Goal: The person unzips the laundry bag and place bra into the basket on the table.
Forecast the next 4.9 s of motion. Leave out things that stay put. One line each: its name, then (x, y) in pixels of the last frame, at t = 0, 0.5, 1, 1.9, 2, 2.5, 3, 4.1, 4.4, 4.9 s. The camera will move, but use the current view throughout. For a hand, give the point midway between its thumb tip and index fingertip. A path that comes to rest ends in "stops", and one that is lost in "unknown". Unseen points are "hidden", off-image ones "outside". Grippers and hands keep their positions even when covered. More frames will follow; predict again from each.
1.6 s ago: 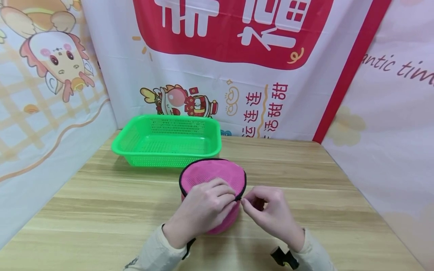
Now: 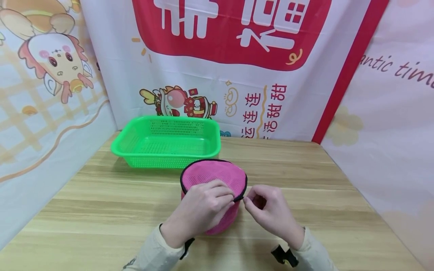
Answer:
right hand: (243, 202) (235, 206) (236, 206) (240, 201) (241, 200) (236, 205) (236, 205) (240, 203) (242, 202) (237, 202)

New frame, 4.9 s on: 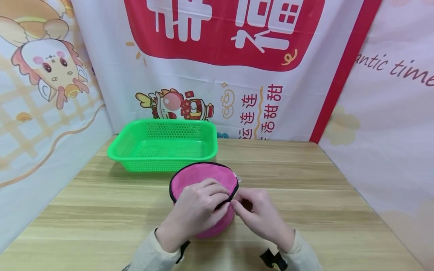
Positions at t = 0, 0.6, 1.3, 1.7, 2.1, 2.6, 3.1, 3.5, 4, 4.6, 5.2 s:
left hand: (225, 201) (224, 201) (224, 200) (222, 202) (224, 202) (222, 202) (221, 202) (221, 201) (197, 190) (176, 187) (178, 187)
right hand: (231, 205) (231, 204) (235, 201) (228, 205) (231, 204) (237, 199) (239, 195) (241, 196) (241, 199) (234, 195) (219, 189)

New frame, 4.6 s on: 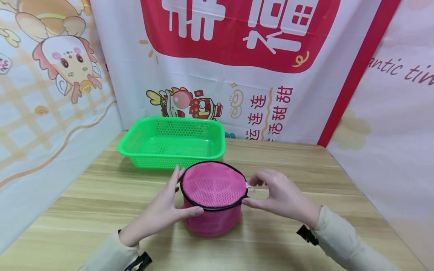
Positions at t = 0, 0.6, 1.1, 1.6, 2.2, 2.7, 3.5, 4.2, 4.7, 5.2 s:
right hand: (243, 194) (229, 188) (218, 191) (211, 193) (207, 195) (212, 187) (245, 171) (263, 171) (274, 171) (279, 174)

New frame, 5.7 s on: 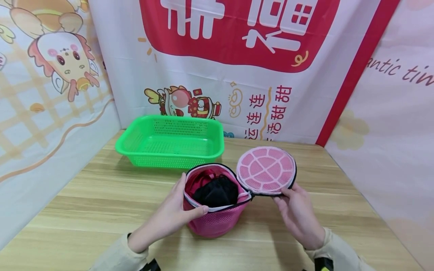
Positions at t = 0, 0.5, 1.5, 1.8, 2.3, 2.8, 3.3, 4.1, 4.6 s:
right hand: (280, 178) (280, 181) (270, 190) (263, 196) (265, 199) (261, 192) (244, 199) (236, 209) (236, 208)

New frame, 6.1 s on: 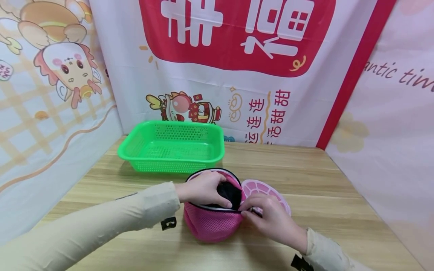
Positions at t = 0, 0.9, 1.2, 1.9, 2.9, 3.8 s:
black bra: (222, 196) (223, 197) (221, 194) (219, 186) (222, 166) (209, 137)
left hand: (227, 197) (230, 199) (231, 193) (228, 173) (224, 145) (205, 116)

